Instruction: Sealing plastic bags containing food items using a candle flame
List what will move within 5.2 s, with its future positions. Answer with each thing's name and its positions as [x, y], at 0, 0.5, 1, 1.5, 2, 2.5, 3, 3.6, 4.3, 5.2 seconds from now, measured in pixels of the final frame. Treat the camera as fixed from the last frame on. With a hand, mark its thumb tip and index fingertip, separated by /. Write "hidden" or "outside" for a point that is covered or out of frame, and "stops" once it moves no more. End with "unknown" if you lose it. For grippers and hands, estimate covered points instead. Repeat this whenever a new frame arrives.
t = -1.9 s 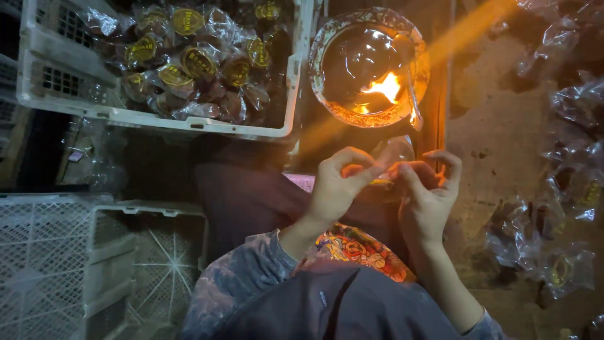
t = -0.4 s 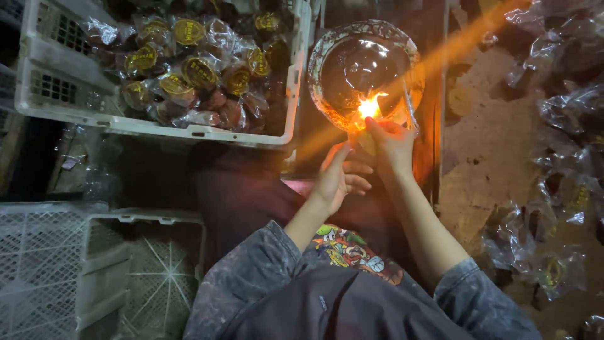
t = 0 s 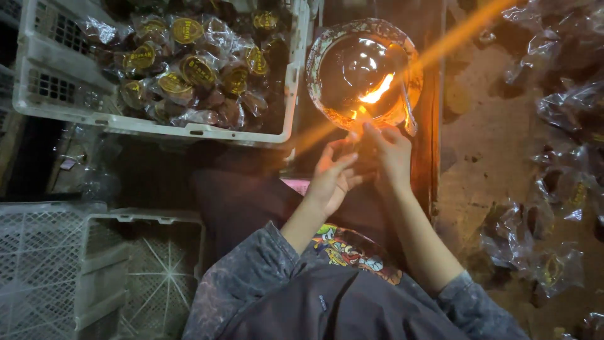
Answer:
clear bag of brown food: [364, 151] [352, 146] [333, 136] hidden hidden hidden hidden hidden hidden hidden
clear bag of brown food: [510, 236] [510, 236] [510, 236] [505, 231] [375, 167] [378, 166] [369, 170] [366, 185] [348, 182] [363, 153]
left hand: [358, 155]/[350, 143] [354, 163]/[333, 156] [337, 144]/[315, 115] [297, 133]/[284, 116] [365, 188]/[362, 188] [352, 161]/[354, 135] [369, 171]/[357, 163] [375, 172]/[365, 174] [309, 130]/[299, 153] [363, 157]/[352, 155]
right hand: [366, 124]/[368, 138] [367, 138]/[364, 159] [390, 184]/[403, 151] [490, 234]/[521, 210] [404, 152]/[390, 172] [369, 161]/[343, 165] [367, 174]/[373, 169] [362, 184]/[358, 186] [347, 174]/[346, 177] [364, 141]/[375, 159]

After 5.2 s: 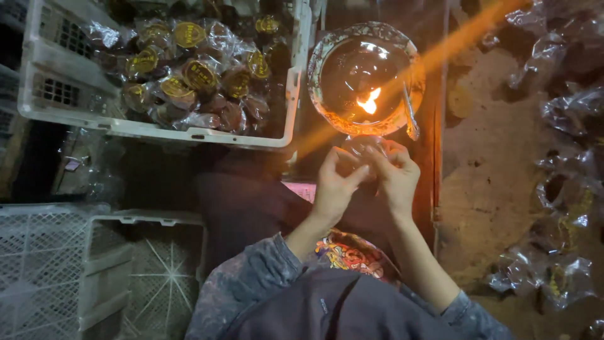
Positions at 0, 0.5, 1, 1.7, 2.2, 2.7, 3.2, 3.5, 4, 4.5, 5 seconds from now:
clear bag of brown food: [364, 159] [241, 79] [263, 102] stops
clear bag of brown food: [519, 271] [519, 271] [555, 253] [378, 176] [389, 174] [372, 180] [364, 194] [382, 164] [388, 151] [405, 151] [351, 153]
left hand: [365, 162]/[353, 160] [258, 132]/[228, 116] [300, 144]/[279, 120] [363, 165]/[362, 163] [346, 167]/[341, 142] [367, 178]/[352, 155] [367, 193]/[350, 187] [363, 171]/[332, 135] [368, 166]/[365, 170] [371, 163]/[374, 177] [356, 163]/[352, 164]
right hand: [365, 147]/[376, 165] [491, 209]/[510, 192] [537, 260]/[558, 249] [377, 194]/[385, 180] [389, 179]/[382, 198] [358, 198]/[371, 185] [361, 203]/[364, 193] [370, 182]/[381, 171] [395, 176]/[412, 167] [420, 182]/[431, 183] [346, 177]/[354, 172]

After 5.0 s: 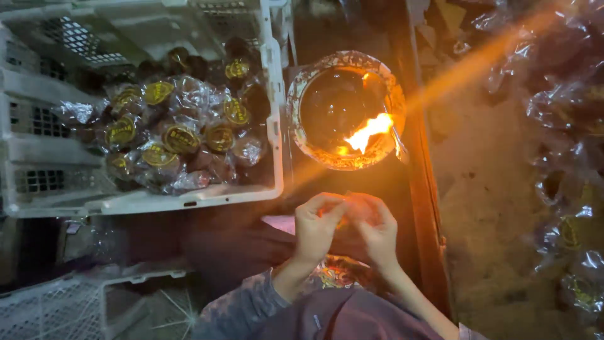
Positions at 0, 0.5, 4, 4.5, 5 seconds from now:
clear bag of brown food: [345, 215] [359, 185] hidden hidden hidden
left hand: [352, 203]/[349, 205] [311, 167]/[317, 171] [260, 163]/[247, 159] stops
right hand: [345, 215]/[352, 209] [360, 176]/[362, 177] unknown

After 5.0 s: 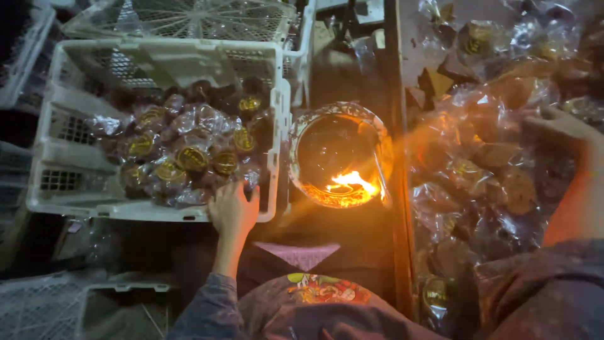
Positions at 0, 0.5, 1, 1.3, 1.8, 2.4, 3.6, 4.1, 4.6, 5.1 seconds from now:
clear bag of brown food: hidden [557, 134] [342, 220] [343, 220] [328, 224] [345, 219] hidden hidden hidden hidden
clear bag of brown food: hidden hidden hidden hidden hidden hidden hidden [471, 228] [315, 241] [310, 235]
left hand: [258, 188]/[245, 185] [251, 189]/[245, 180] [342, 205]/[342, 200] [338, 202]/[337, 203] [329, 202]/[316, 213] [293, 197]/[295, 213] [263, 206]/[242, 184] [317, 234]/[320, 218] [322, 253]/[303, 214] [300, 242]/[296, 217]

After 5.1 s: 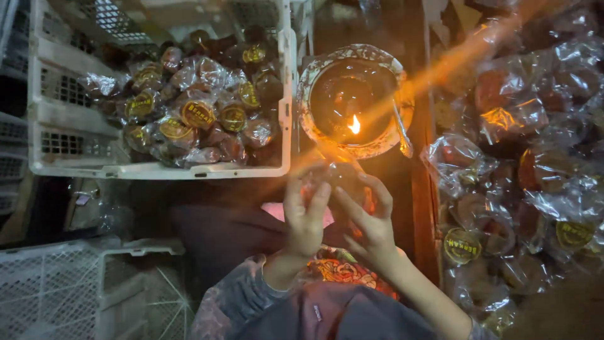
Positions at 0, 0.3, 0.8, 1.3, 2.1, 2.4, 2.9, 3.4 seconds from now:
clear bag of brown food: [336, 179] [338, 179] [312, 178] [277, 175] [324, 202] [331, 200] [336, 214] [343, 204]
left hand: [328, 184]/[322, 160] [326, 194]/[330, 147] [315, 188]/[314, 149] [267, 163]/[283, 148] [331, 198]/[319, 188] [327, 188]/[319, 189] [341, 206]/[330, 213] [335, 183]/[336, 188]
right hand: [329, 228]/[340, 192] [354, 212]/[361, 182] [325, 219]/[320, 191] [298, 241]/[293, 200] [337, 195]/[337, 189] [330, 205]/[337, 176] [315, 230]/[318, 212] [360, 187]/[369, 187]

